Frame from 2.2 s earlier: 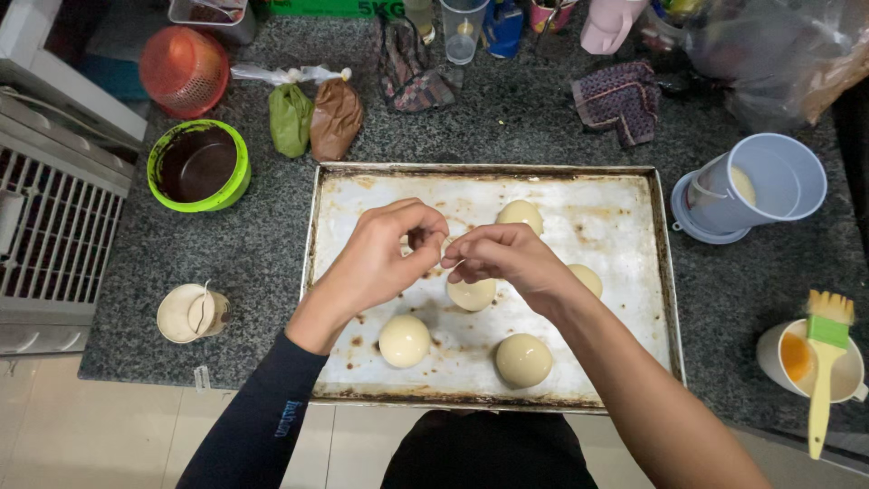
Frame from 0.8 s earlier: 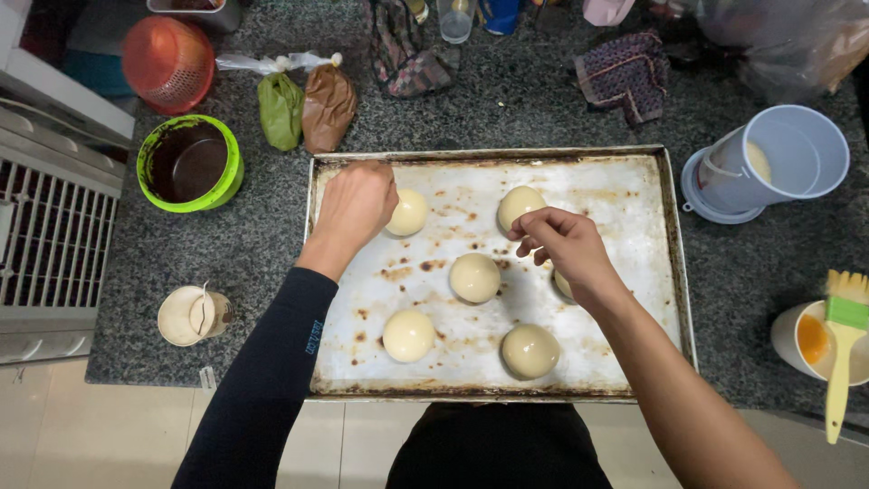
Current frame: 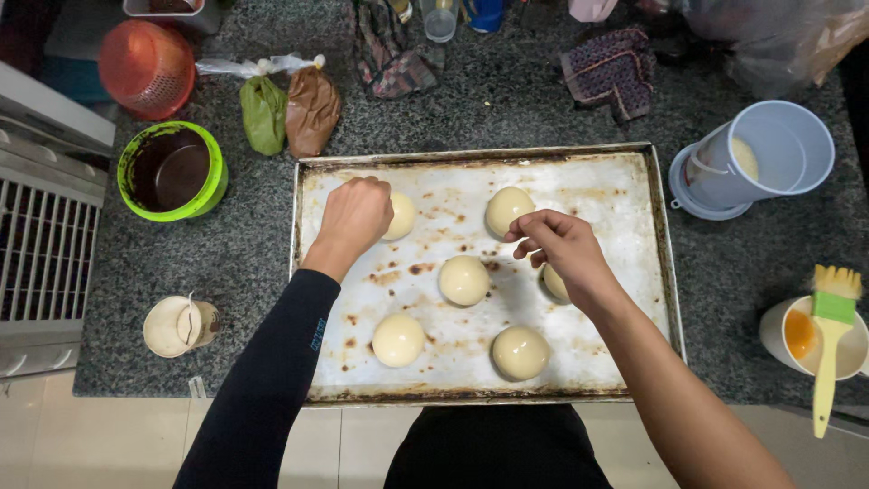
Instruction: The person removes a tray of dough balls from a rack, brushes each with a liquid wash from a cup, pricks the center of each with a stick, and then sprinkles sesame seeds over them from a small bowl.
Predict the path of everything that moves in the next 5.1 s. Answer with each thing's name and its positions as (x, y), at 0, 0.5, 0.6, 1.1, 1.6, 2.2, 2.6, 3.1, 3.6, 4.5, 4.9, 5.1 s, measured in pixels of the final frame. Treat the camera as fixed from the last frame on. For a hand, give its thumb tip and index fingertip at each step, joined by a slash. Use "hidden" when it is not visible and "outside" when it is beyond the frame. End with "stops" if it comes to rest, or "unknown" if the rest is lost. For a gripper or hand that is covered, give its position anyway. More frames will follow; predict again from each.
thin wooden toothpick: (427, 188) (456, 175) (491, 179) (525, 200) (531, 202) (572, 236) (606, 265) hidden hidden (476, 289) (468, 287) (466, 285)
left hand: (382, 200)/(378, 203) (440, 170)/(432, 171) (480, 173)/(472, 172) (518, 186)/(509, 191) (520, 191)/(515, 195) (522, 194)/(516, 197) (598, 249)/(590, 251) (599, 282)/(593, 288) (583, 285)/(581, 286) (467, 278)/(460, 281) (457, 285)/(448, 293) (456, 286)/(448, 292)
right hand: (527, 219)/(516, 230) (609, 188)/(601, 216) (624, 188)/(620, 219) (637, 235)/(636, 230) (640, 237)/(635, 236) (649, 247)/(643, 246) (646, 255)/(637, 254) (652, 277)/(644, 274) (654, 284)/(646, 281) (568, 272)/(561, 267) (546, 273)/(540, 270) (544, 273)/(538, 271)

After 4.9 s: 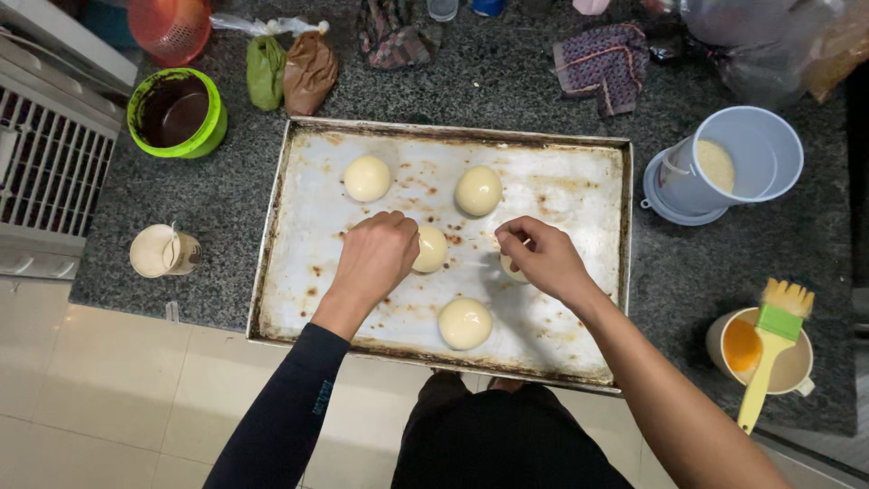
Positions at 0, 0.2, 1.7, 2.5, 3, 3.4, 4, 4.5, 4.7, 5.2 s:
thin wooden toothpick: (422, 242) (422, 240) (330, 285) (365, 289) (391, 292) (458, 325) hidden hidden hidden hidden
left hand: (412, 238)/(403, 244) (412, 240)/(404, 244) (321, 280)/(314, 288) (337, 286)/(331, 293) (375, 296)/(368, 298) (449, 326)/(438, 331) (454, 329)/(447, 333) (450, 330)/(443, 333) (368, 315)/(364, 317) (173, 334)/(182, 331)
right hand: (500, 238)/(498, 237) (499, 239)/(497, 238) (425, 253)/(423, 249) (434, 253)/(431, 250) (452, 257)/(449, 253) (484, 273)/(484, 274) (504, 288)/(501, 286) (497, 289)/(496, 287) (471, 280)/(466, 276) (340, 272)/(342, 269)

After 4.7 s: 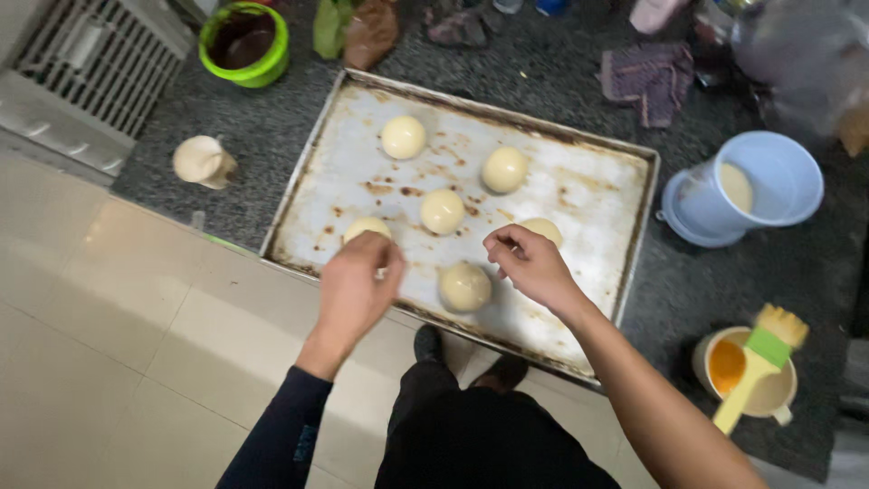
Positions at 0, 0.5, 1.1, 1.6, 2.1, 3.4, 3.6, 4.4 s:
light blue plastic cup of sesame seeds: (748, 186) (748, 186) (748, 186) (748, 186) (737, 179) (491, 167) (478, 164) (500, 172)
left hand: (394, 252)/(390, 254) (205, 253)/(213, 253) (202, 235)/(195, 233) (443, 132)/(448, 124) (596, 173)/(599, 168) (480, 166)/(484, 161) (411, 93)/(416, 91) (376, 88)/(377, 89)
right hand: (492, 247)/(487, 245) (374, 215)/(375, 214) (369, 202)/(368, 202) (653, 174)/(641, 191) (779, 200)/(776, 213) (523, 149)/(539, 168) (511, 146)/(524, 166) (526, 156)/(538, 177)

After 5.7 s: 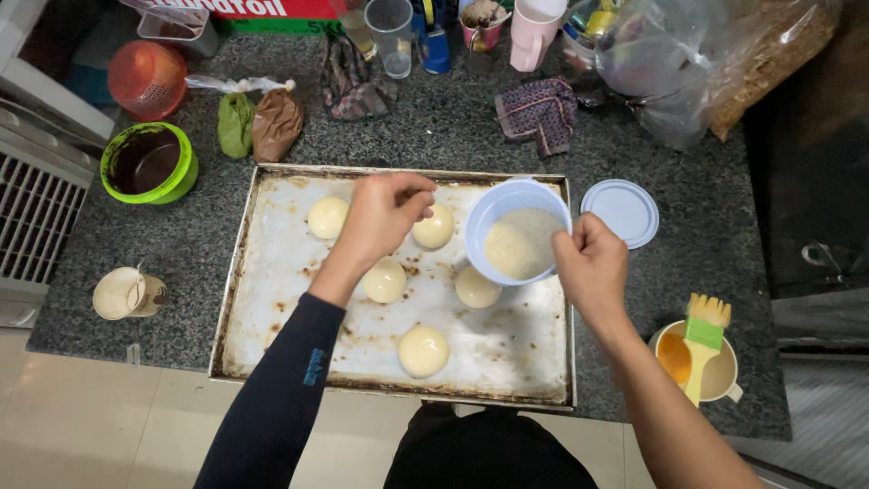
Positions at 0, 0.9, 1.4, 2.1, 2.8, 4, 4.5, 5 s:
light blue plastic cup of sesame seeds: (517, 234) (492, 253) (444, 287) (470, 275) (429, 317) (385, 327) (391, 347) (441, 377)
left hand: (425, 199)/(431, 190) (469, 246)/(473, 234) (449, 309)/(452, 309) (361, 268)/(366, 264) (432, 330)/(426, 334) (271, 325)/(280, 316) (349, 357)/(356, 341) (435, 389)/(438, 388)
right hand: (564, 235)/(577, 253) (535, 249)/(552, 266) (484, 274)/(505, 286) (511, 264)/(531, 282) (467, 297)/(488, 304) (422, 314)/(445, 331) (430, 335)/(456, 353) (482, 365)/(505, 379)

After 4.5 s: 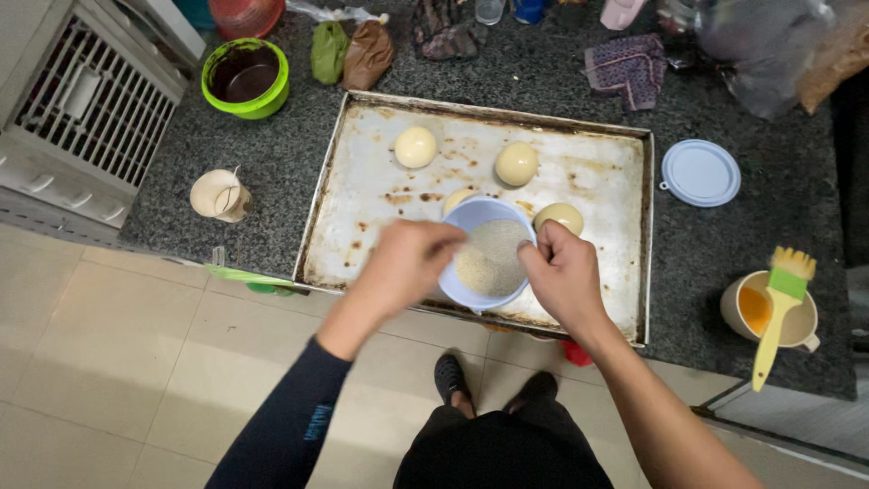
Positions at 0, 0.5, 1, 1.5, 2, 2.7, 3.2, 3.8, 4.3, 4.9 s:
light blue plastic cup of sesame seeds: (485, 253) (536, 284) (614, 267) (625, 279) (623, 304) (692, 281) (690, 281) (660, 286) (681, 281) (680, 276)
left hand: (456, 247)/(462, 235) (521, 298)/(523, 299) (503, 272)/(509, 264) (505, 274)/(506, 270) (608, 314)/(600, 321) (614, 216)/(621, 209) (614, 212)/(614, 205) (649, 297)/(649, 291) (592, 205)/(597, 201) (678, 269)/(703, 252)
right hand: (525, 245)/(549, 263) (576, 276)/(598, 291) (659, 268)/(676, 289) (670, 278)/(688, 298) (662, 298)/(687, 314) (737, 292)/(757, 312) (732, 291)/(751, 311) (701, 282)/(720, 300) (723, 287)/(740, 306) (719, 281)/(737, 300)

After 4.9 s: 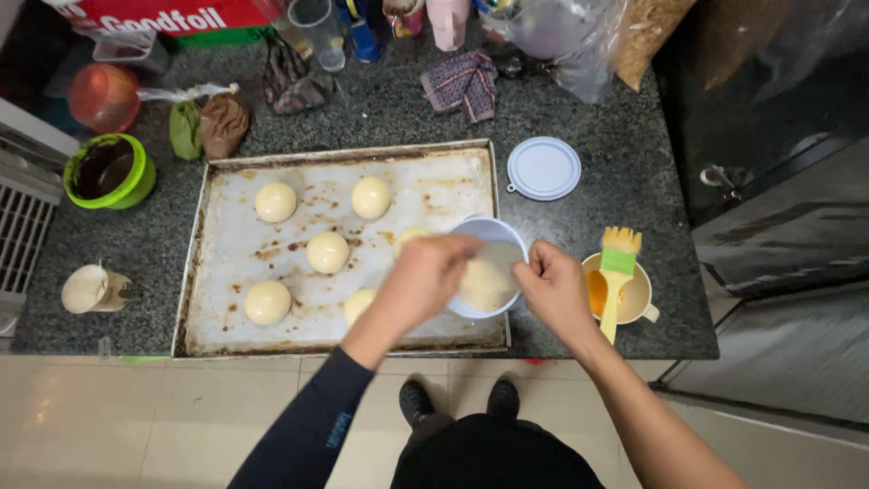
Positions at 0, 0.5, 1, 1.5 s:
light blue plastic cup of sesame seeds: (482, 268) (493, 242) (548, 134) (536, 136)
left hand: (459, 265)/(477, 244) (485, 265)/(511, 249) (383, 246)/(392, 232) (225, 258)/(231, 247)
right hand: (521, 263)/(539, 276) (534, 233)/(553, 243) (569, 149)/(567, 154) (515, 165)/(511, 167)

